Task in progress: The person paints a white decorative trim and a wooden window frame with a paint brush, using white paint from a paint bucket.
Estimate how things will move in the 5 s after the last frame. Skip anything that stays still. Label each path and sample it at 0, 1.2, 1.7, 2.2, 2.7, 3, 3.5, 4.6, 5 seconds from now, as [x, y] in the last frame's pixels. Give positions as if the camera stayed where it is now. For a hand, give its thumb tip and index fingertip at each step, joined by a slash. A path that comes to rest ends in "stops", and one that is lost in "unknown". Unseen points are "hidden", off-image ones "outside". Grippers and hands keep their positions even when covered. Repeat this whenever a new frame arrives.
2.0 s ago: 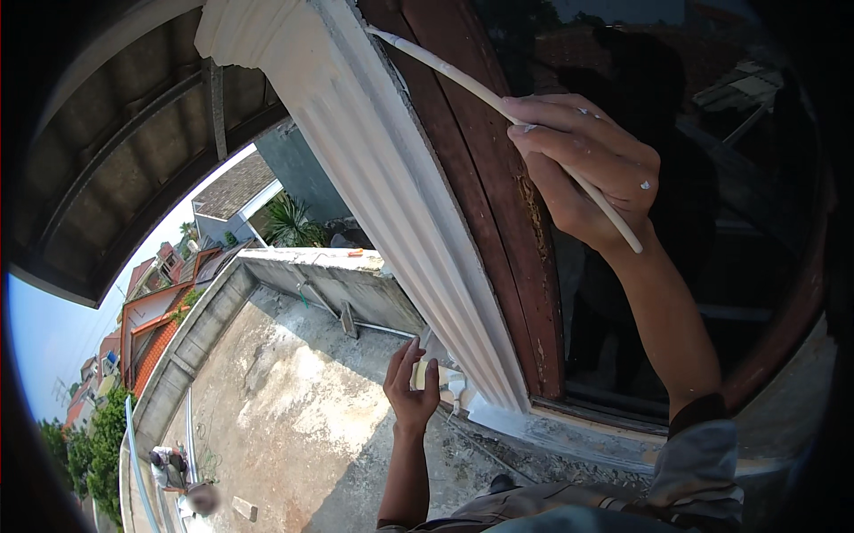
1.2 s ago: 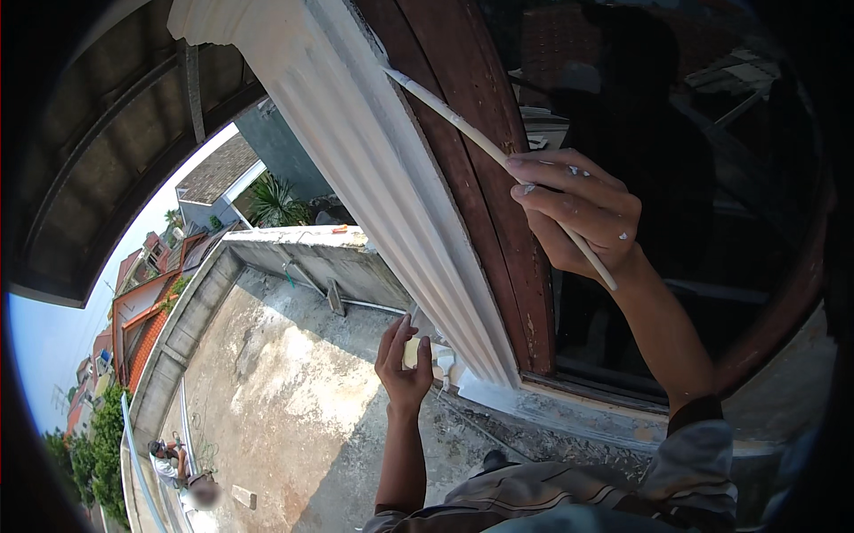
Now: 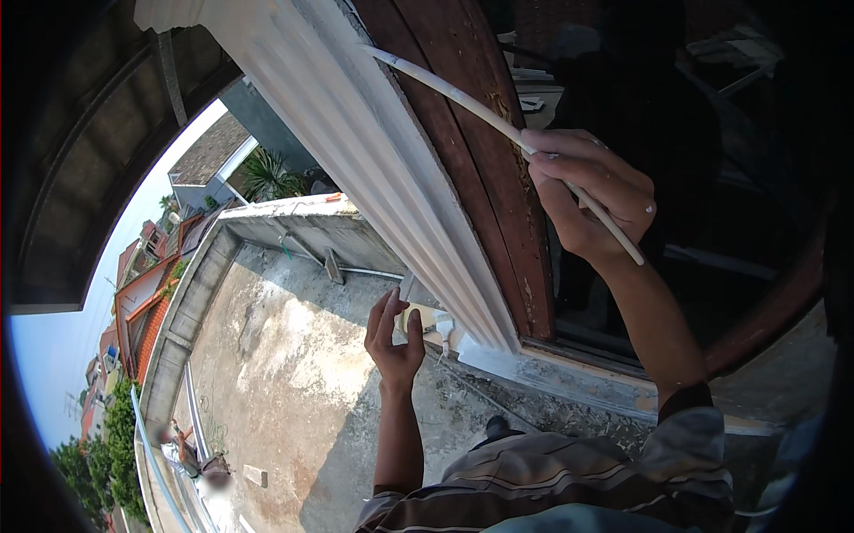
thin long-handled paint brush: [518, 137] [527, 189] outside outside outside outside outside outside [476, 32]
left hand: [410, 312]/[397, 289] [413, 311]/[399, 290] [420, 310]/[405, 290] [418, 311]/[404, 291] [410, 312]/[395, 292] [398, 321]/[383, 302] [397, 320]/[384, 301] [411, 409]/[347, 374] [421, 522]/outside
right hand: [539, 172]/[539, 167] [537, 191]/[529, 192] outside outside outside outside outside outside [485, 39]/[482, 36]

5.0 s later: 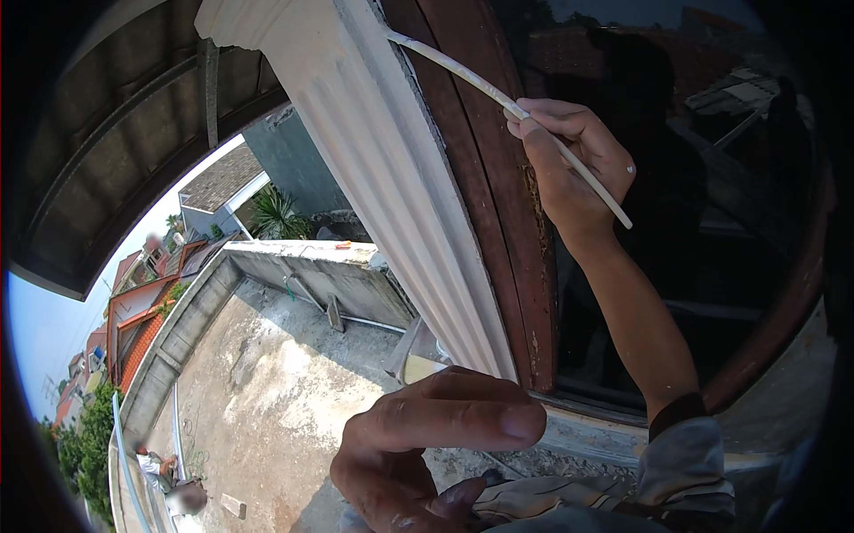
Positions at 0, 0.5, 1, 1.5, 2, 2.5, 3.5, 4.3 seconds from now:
thin long-handled paint brush: [523, 116] [527, 194] [540, 253] [551, 259] [534, 291] [565, 217] [534, 407] [455, 402]
left hand: [496, 490]/[414, 508] [521, 479]/outside [567, 508]/[597, 522] [510, 470]/[496, 470] [504, 369]/[514, 334] [496, 370]/[505, 343] [501, 410]/[503, 396] [430, 425]/[422, 409]
right hand: [530, 123]/[527, 120] [547, 211]/[551, 212] [564, 279]/[565, 279] [573, 293]/[583, 296] [550, 319]/[561, 321] [573, 234]/[582, 236] [533, 413]/[539, 410] [465, 414]/[462, 405]

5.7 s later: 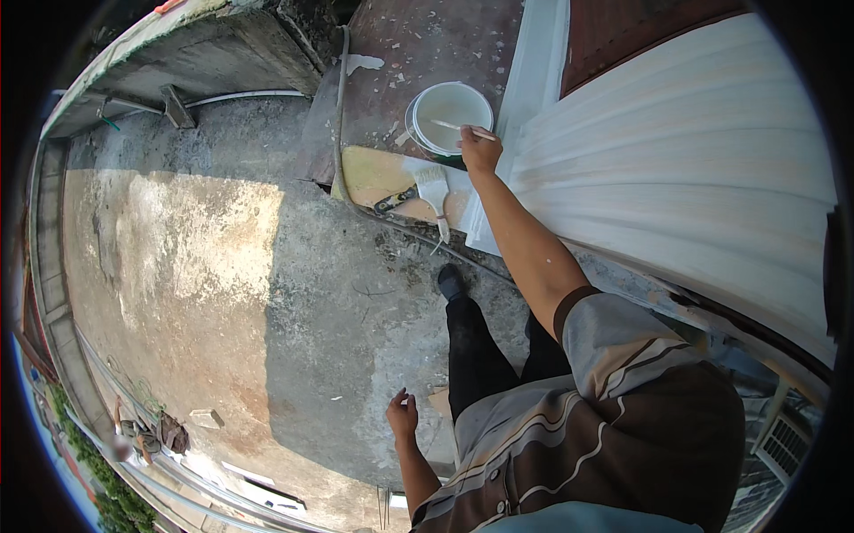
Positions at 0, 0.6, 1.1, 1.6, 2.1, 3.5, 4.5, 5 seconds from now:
thin long-handled paint brush: [463, 129] [473, 163] [483, 182] [600, 348] [794, 392] hidden hidden hidden
left hand: [411, 394]/[403, 387] [411, 391]/[404, 385] [417, 368]/[409, 359] [465, 346]/[458, 334] [524, 348]/[525, 334] [551, 374]/[556, 364] [695, 413]/[722, 414] [742, 429]/[770, 433]
right hand: [463, 125]/[463, 126] [481, 163]/[479, 162] [491, 199]/[490, 188] [607, 363]/[621, 355] [759, 428]/[772, 415] unknown

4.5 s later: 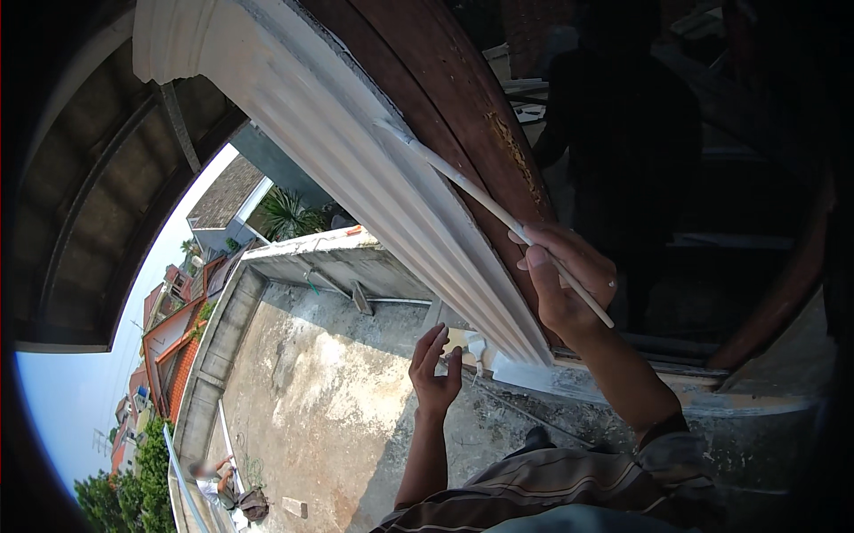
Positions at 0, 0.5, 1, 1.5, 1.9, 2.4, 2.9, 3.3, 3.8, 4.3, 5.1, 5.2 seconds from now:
thin long-handled paint brush: [504, 216] [516, 211] [513, 193] [488, 148] [462, 84] [436, 79] [424, 54] outside outside [414, 26] [481, 156] [495, 172]
left hand: [455, 345]/[449, 328] [455, 327]/[449, 306] [458, 328]/[453, 308] [451, 332]/[444, 312] [454, 331]/[446, 310] [450, 335]/[441, 314] [451, 334]/[441, 315] [449, 332]/[439, 312] [453, 330]/[444, 312] [456, 334]/[448, 314] stops
right hand: [534, 247]/[526, 221] [542, 242]/[534, 217] [538, 231]/[532, 206] [505, 175]/[498, 147] [469, 108]/[462, 85] [443, 83]/[436, 67] [430, 53]/[422, 38] outside outside [406, 40]/[401, 27] [508, 173]/[490, 149] [523, 192]/[507, 168]

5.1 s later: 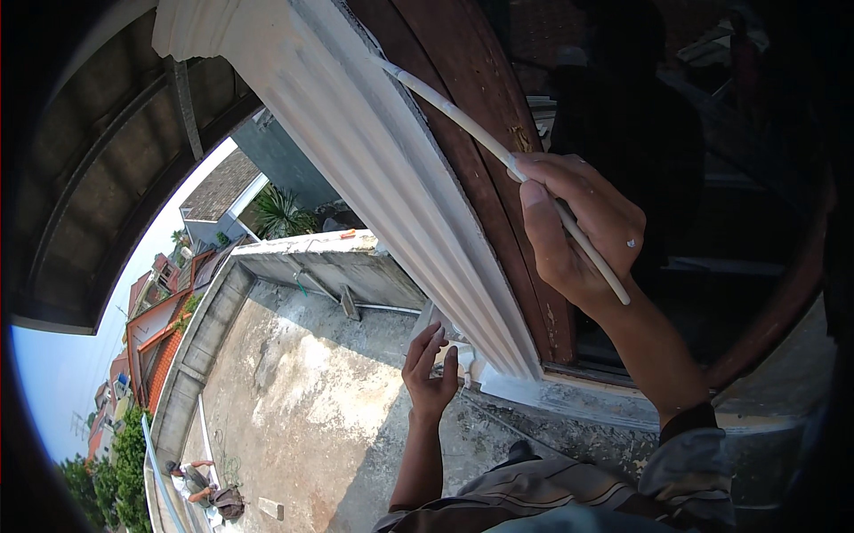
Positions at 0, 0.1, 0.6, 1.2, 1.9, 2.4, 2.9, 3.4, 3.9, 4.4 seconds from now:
thin long-handled paint brush: [514, 165] [523, 182] [543, 278] [558, 290] [547, 295] [562, 302] [566, 310] [563, 308] [563, 315] [571, 331]
left hand: [451, 346]/[443, 326] [453, 345]/[446, 327] [456, 352]/[451, 334] [464, 354]/[459, 334] [465, 356]/[464, 339] stops
right hand: [537, 184]/[523, 160] [547, 203]/[535, 179] [570, 308]/[567, 291] [584, 326]/[581, 310] [570, 324]/[567, 313] [577, 327]/[576, 313] [584, 335]/[582, 322] [580, 335]/[578, 322] [584, 338]/[580, 327] [588, 351]/[585, 340]

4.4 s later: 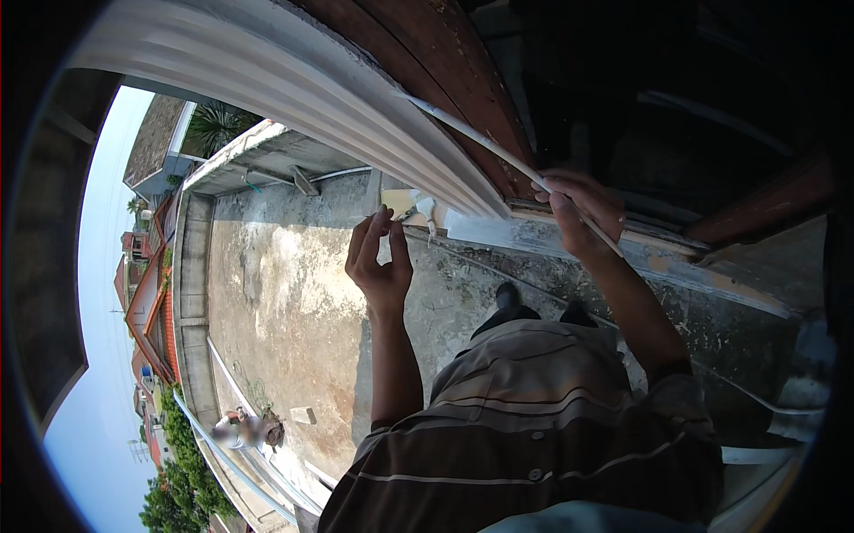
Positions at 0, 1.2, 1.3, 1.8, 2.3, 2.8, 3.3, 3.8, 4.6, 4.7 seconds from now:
thin long-handled paint brush: [520, 167] [526, 187] [513, 179] [528, 240] [461, 244] [405, 178] [430, 162] [431, 164] [416, 178] [420, 180]
left hand: [394, 221]/[385, 203] [405, 226]/[397, 210] [409, 224]/[401, 209] [406, 243]/[399, 228] [380, 245]/[375, 243] [403, 290]/[404, 287] [428, 362]/[428, 361] [416, 343]/[417, 342] stops
right hand: [549, 192]/[542, 178] [551, 209]/[546, 201] [543, 208]/[537, 198] [551, 260]/[541, 252] [473, 253]/[466, 244] [404, 179]/[407, 177] [425, 160]/[430, 161] [431, 160]/[434, 165] [416, 182]/[419, 179] [419, 181]/[423, 179]

